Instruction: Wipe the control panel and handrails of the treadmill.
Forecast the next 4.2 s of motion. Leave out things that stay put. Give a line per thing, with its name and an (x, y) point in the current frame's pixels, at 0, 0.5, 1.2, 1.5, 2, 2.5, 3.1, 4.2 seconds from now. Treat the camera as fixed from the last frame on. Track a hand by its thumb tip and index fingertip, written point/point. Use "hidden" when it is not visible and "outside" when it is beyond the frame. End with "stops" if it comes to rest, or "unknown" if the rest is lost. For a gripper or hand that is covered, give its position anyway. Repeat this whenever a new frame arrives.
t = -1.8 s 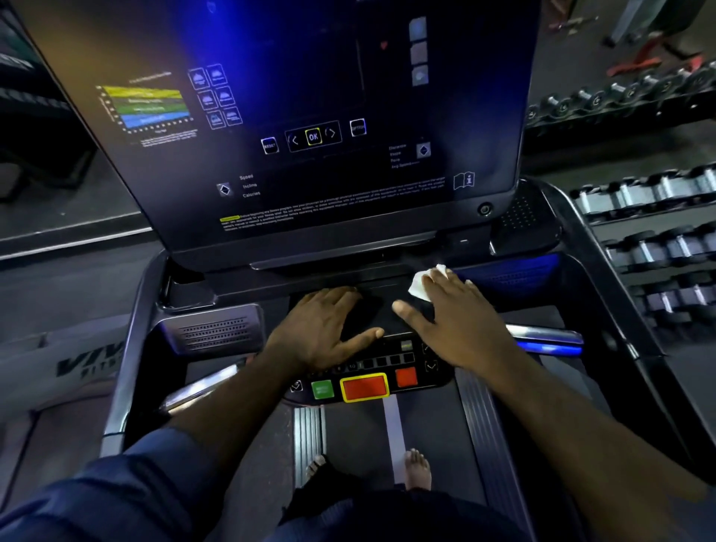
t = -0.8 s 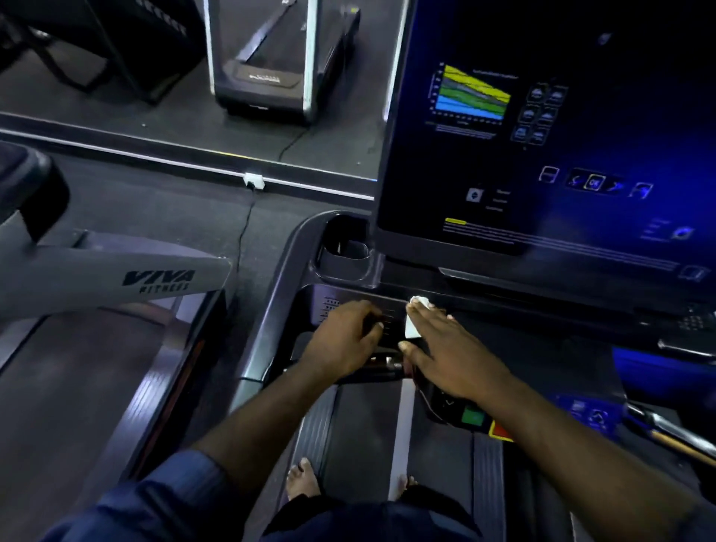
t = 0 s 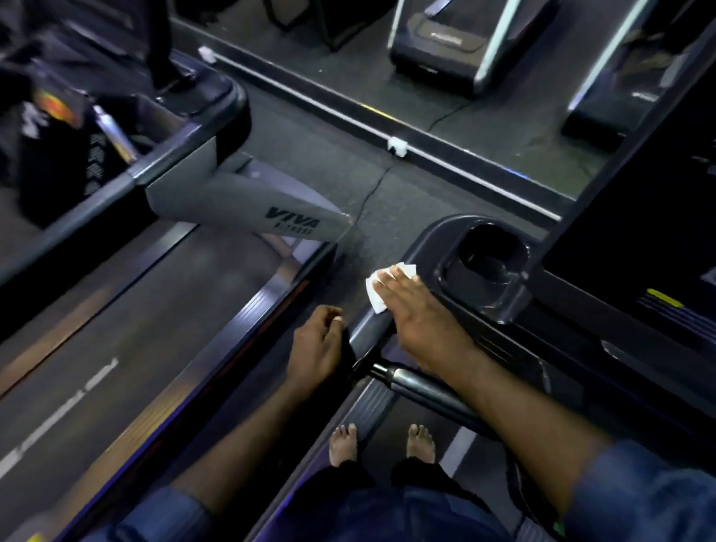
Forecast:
white folded wipe: (387, 286) (366, 311) (357, 322) (421, 247) (446, 224) (468, 214) (436, 234) (458, 270)
left hand: (340, 318)/(345, 317) (309, 326)/(323, 323) (321, 310)/(336, 316) (352, 272)/(365, 277) (384, 226)/(398, 244) (399, 221)/(411, 240) (405, 235)/(419, 257) (424, 252)/(428, 236)
right hand: (403, 310)/(385, 283) (373, 304)/(372, 308) (346, 351)/(345, 336) (396, 261)/(409, 234) (423, 233)/(452, 207) (440, 209)/(483, 200) (410, 257)/(442, 226) (421, 279)/(469, 249)

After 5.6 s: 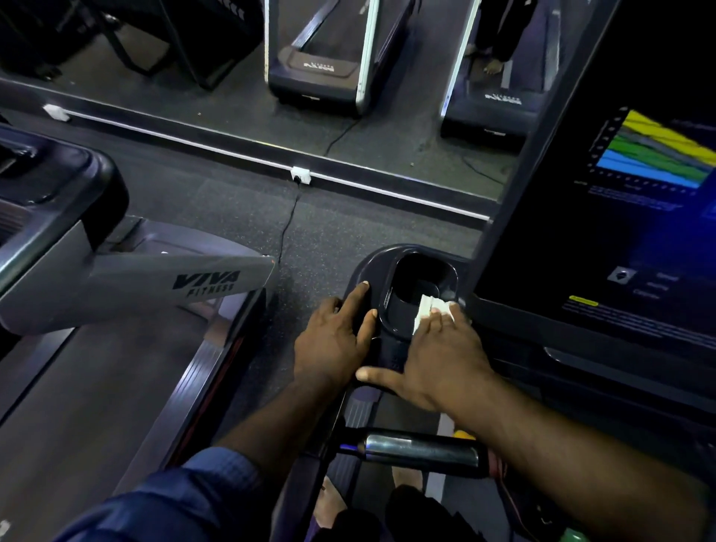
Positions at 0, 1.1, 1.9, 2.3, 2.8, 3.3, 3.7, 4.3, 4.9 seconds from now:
white folded wipe: (433, 311) hidden (409, 328) (374, 379) (374, 361) (375, 357) (444, 392) (490, 405) (539, 444)
left hand: (371, 311)/(362, 279) (368, 313)/(354, 278) (353, 319)/(341, 297) (341, 390)/(314, 367) (367, 422)/(314, 385) (371, 426)/(317, 390) (433, 428)/(411, 421) (426, 432)/(416, 442) (444, 422)/(434, 423)
right hand: (363, 370)/(430, 312) (353, 300)/(408, 307) (411, 349)/(408, 334) (402, 401)/(369, 386) (415, 391)/(394, 384) (421, 410)/(385, 372) (456, 427)/(418, 391) (489, 436)/(477, 418) (547, 533)/(509, 420)

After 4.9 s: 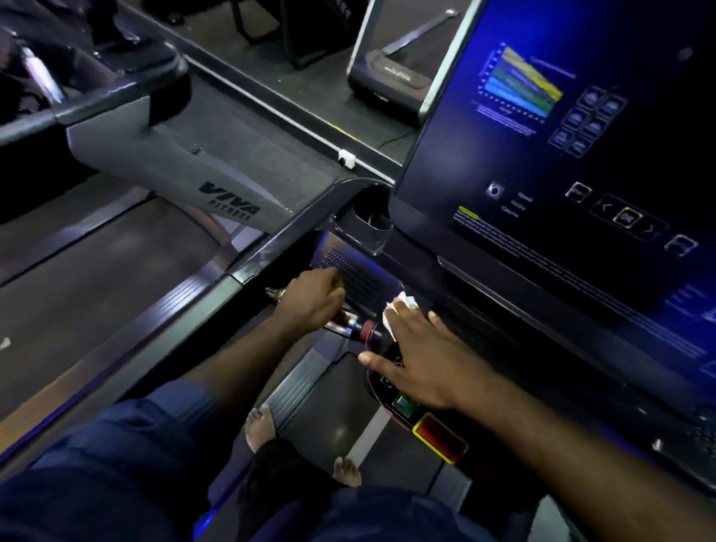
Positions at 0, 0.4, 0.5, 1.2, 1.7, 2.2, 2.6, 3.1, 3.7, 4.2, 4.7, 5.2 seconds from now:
white folded wipe: (399, 310) (407, 308) (412, 297) (403, 331) (395, 314) (385, 309) (387, 308) (386, 307) (380, 313) (312, 306) (339, 313) (328, 313)
left hand: (344, 292)/(339, 296) (378, 319)/(382, 318) (379, 326)/(380, 326) (375, 319)/(368, 328) (386, 370)/(378, 323) (372, 379)/(368, 327) (369, 382)/(371, 326) (361, 381)/(371, 326) (373, 387)/(364, 305) (267, 324)/(261, 247) (259, 308)/(281, 251) (272, 316)/(298, 268)
right hand: (371, 351)/(392, 303) (384, 340)/(404, 293) (383, 329)/(410, 286) (406, 360)/(397, 323) (398, 326)/(390, 315) (390, 311)/(379, 311) (390, 310)/(387, 304) (388, 307)/(388, 305) (387, 305)/(387, 315) (321, 315)/(315, 289) (351, 346)/(345, 312) (334, 333)/(327, 313)

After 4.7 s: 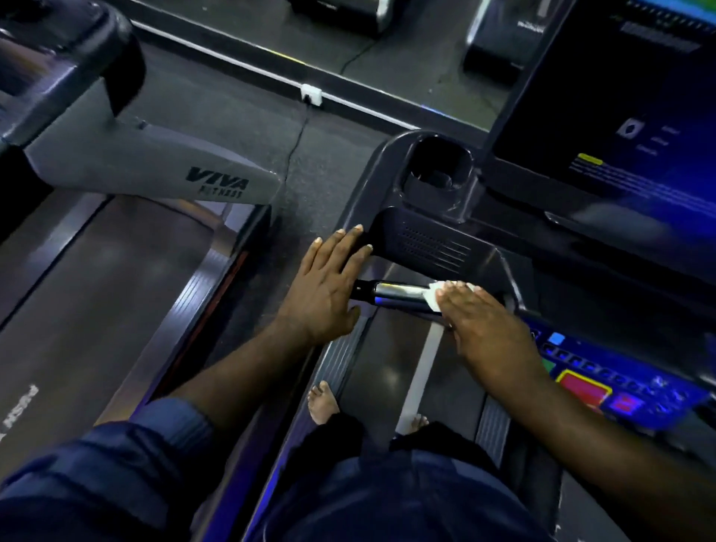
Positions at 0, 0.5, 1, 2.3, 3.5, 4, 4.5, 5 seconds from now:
white folded wipe: (441, 294) (440, 300) (398, 289) (444, 310) (424, 312) (473, 335) (494, 360) (484, 350)
left hand: (355, 310)/(362, 244) (372, 314)/(385, 258) (366, 306)/(380, 261) (365, 307)/(381, 265) (371, 307)/(393, 265) (414, 313)/(407, 278) (481, 313)/(475, 296) (475, 314)/(472, 291)
right hand: (464, 324)/(449, 292) (456, 320)/(437, 299) (406, 314)/(392, 297) (443, 320)/(448, 317) (437, 315)/(432, 297) (482, 343)/(490, 324) (520, 374)/(513, 348) (509, 368)/(494, 343)

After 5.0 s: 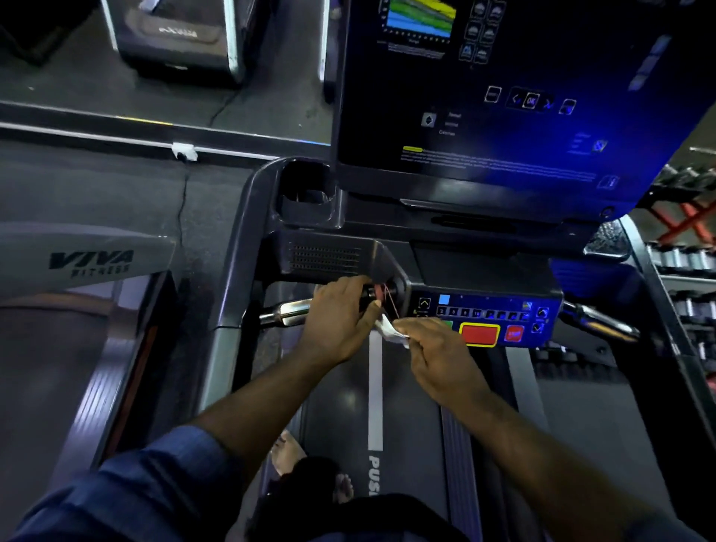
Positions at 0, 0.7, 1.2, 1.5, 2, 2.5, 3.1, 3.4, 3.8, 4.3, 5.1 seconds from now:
white folded wipe: (392, 331) (414, 350) (420, 358) (411, 358) (404, 348) (347, 248) (215, 327) (217, 374) (213, 395) (206, 400) (190, 452)
left hand: (374, 302)/(367, 284) (414, 328)/(407, 332) (413, 329)/(410, 335) (405, 333)/(404, 335) (397, 336)/(397, 332) (344, 304)/(341, 309) (239, 418)/(177, 422) (240, 429)/(192, 435) (237, 440)/(193, 443) (224, 494)/(175, 511) outside
right hand: (415, 339)/(397, 321) (441, 364)/(419, 344) (446, 362)/(426, 355) (434, 362)/(418, 356) (426, 348)/(409, 338) (353, 258)/(360, 260) (224, 347)/(201, 321) (242, 412)/(202, 370) (247, 438)/(198, 387) (223, 447)/(183, 382) (199, 519)/(164, 437)

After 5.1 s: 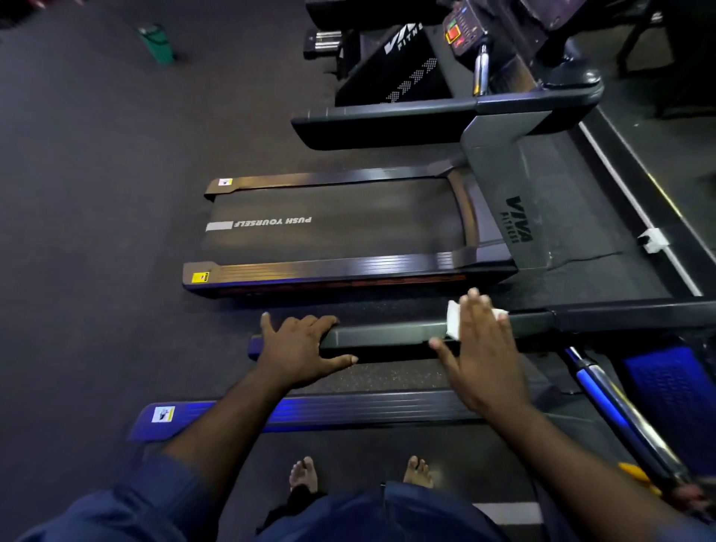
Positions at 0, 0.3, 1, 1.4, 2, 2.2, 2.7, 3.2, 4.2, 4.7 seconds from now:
white folded wipe: (464, 320) (392, 335) (284, 333) (261, 337) (306, 321) (322, 323) (360, 326) (392, 320) (523, 319) (492, 341)
left hand: (353, 358)/(334, 320) (307, 333)/(313, 325) (252, 290)/(281, 304) (242, 290)/(277, 312) (286, 273)/(310, 311) (301, 271)/(321, 314) (351, 269)/(363, 315) (404, 269)/(412, 319) (503, 306)/(487, 329) (503, 317)/(470, 335)
right hand: (428, 337)/(466, 300) (375, 367)/(397, 320) (249, 371)/(293, 320) (227, 393)/(266, 334) (281, 312)/(322, 332) (261, 309)/(284, 330) (355, 316)/(368, 330) (404, 313)/(408, 328) (508, 331)/(534, 318) (480, 337)/(506, 345)

